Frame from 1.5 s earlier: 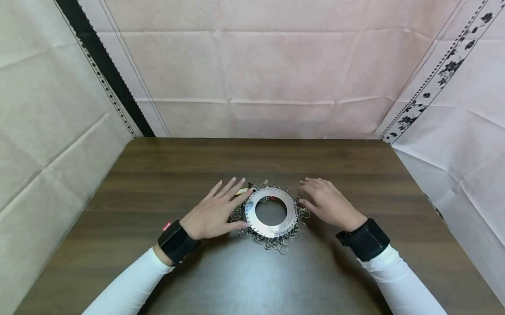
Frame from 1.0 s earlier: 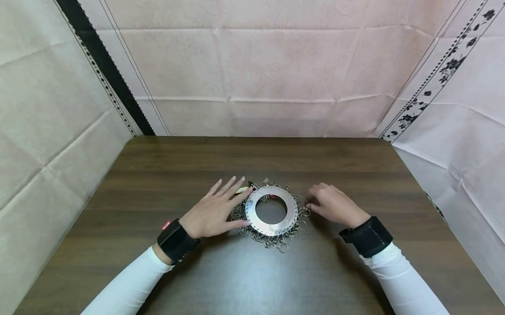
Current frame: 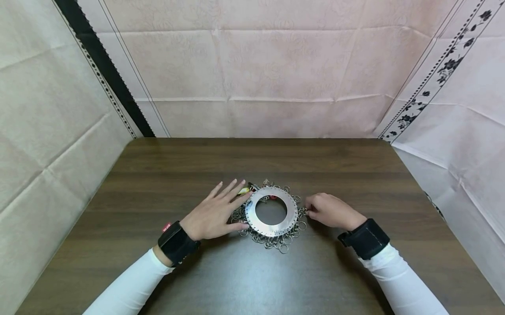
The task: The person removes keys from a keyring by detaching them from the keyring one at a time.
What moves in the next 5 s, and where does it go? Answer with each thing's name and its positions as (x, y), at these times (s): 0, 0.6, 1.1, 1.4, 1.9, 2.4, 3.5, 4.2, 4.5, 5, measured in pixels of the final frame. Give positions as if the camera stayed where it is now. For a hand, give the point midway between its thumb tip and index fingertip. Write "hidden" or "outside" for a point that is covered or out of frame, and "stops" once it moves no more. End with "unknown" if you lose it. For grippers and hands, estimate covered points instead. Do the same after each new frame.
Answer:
metal keyring disc with rings and tagged keys: (271, 212) (271, 212) (272, 212) (274, 210) (274, 209) (272, 206) (287, 190) (284, 182) (281, 185) (277, 189)
right hand: (307, 213) (308, 203) (304, 199) (301, 195) (300, 189) (295, 178) (291, 154) (286, 144) (281, 148) (275, 152)

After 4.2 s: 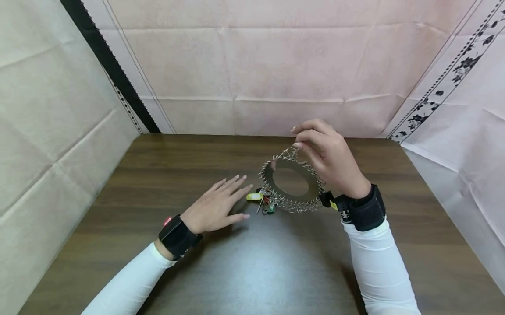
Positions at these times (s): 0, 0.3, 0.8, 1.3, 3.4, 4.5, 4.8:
metal keyring disc with rings and tagged keys: (290, 183) (286, 186) (282, 189) (284, 189) (274, 191) (273, 184) (272, 178)
left hand: (248, 200) (247, 189) (263, 169) (273, 167) (263, 176) (257, 167) (254, 162)
right hand: (293, 144) (288, 147) (282, 152) (283, 151) unknown

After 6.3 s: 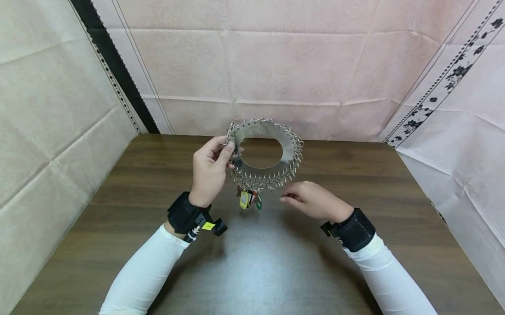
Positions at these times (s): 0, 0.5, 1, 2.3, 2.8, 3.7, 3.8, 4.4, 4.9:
right hand: (279, 199) (263, 207) (263, 207) (263, 202) (264, 201) (275, 191) (278, 189) (285, 185) (284, 182)

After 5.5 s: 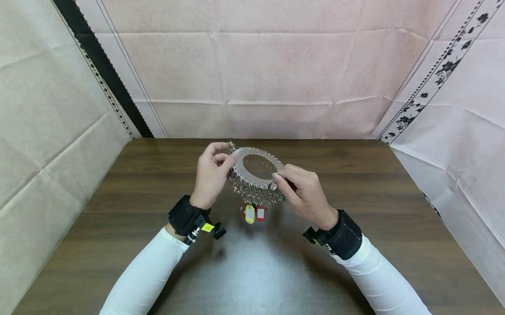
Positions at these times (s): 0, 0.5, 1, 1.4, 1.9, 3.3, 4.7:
metal keyring disc with rings and tagged keys: (258, 172) (261, 187) (271, 192) (275, 197) (273, 200) (267, 205) (262, 207)
left hand: (232, 149) (238, 155) (245, 164) (246, 168) (254, 168) (258, 180) (257, 178)
right hand: (274, 181) (277, 176) (280, 166) (281, 165) (274, 169) (262, 180) (262, 181)

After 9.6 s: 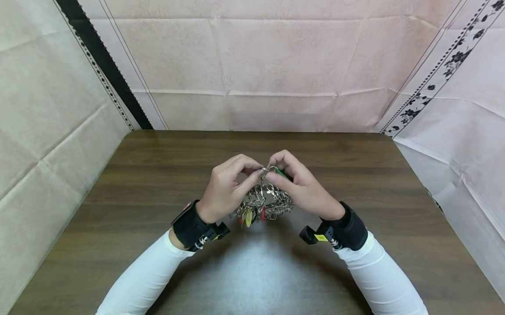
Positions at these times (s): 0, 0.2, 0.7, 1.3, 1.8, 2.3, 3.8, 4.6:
metal keyring disc with rings and tagged keys: (262, 199) (259, 200) (255, 201) (257, 199) (260, 199) (264, 199) (268, 207) (268, 208)

